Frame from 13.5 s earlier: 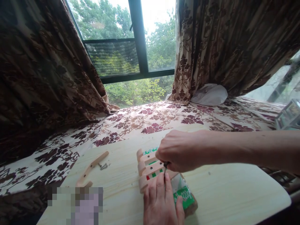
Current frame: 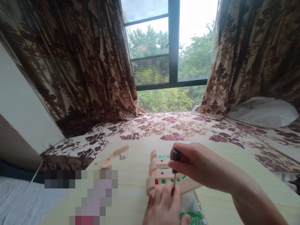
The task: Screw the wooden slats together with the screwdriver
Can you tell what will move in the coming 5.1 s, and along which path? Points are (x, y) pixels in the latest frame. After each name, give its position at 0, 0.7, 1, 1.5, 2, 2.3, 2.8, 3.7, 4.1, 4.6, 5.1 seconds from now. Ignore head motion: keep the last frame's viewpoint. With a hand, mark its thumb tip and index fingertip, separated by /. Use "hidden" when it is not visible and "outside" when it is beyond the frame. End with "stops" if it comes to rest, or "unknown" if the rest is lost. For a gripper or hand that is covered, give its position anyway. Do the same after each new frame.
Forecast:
right hand: (171, 163)/(180, 165) (172, 168)/(173, 167) (169, 166)/(178, 166) (171, 164)/(173, 163) (172, 165)/(177, 166) (171, 162)/(176, 161) (171, 165)/(172, 164) (171, 163)/(176, 165) (166, 159)/(178, 164) (169, 163)/(171, 162) (172, 162)/(176, 163)

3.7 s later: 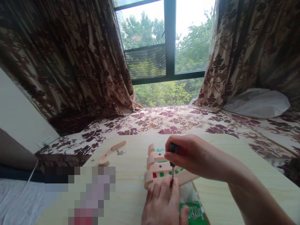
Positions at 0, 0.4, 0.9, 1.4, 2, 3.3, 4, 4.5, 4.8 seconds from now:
left hand: (184, 206)/(175, 180) (185, 208)/(177, 179) (185, 205)/(176, 179) (188, 205)/(177, 179) (184, 192)/(178, 170) (186, 202)/(177, 179) (164, 179)/(175, 178) unknown
right hand: (169, 157)/(174, 159) (163, 153)/(176, 158) (167, 157)/(169, 155) (170, 156)/(174, 156) (167, 154)/(175, 158) (169, 149)/(176, 154) (177, 159)/(172, 157) (181, 161)/(170, 164) (175, 164)/(168, 159)

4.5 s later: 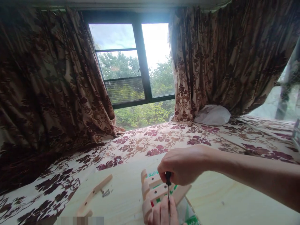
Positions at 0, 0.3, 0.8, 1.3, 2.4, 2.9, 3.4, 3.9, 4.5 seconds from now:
right hand: (175, 179)/(167, 185) (171, 183)/(164, 181) (173, 183)/(169, 176) (175, 178)/(173, 177) (175, 181)/(173, 182) (176, 180)/(172, 182) (174, 179)/(168, 183) (172, 180)/(169, 185) (172, 183)/(167, 186)

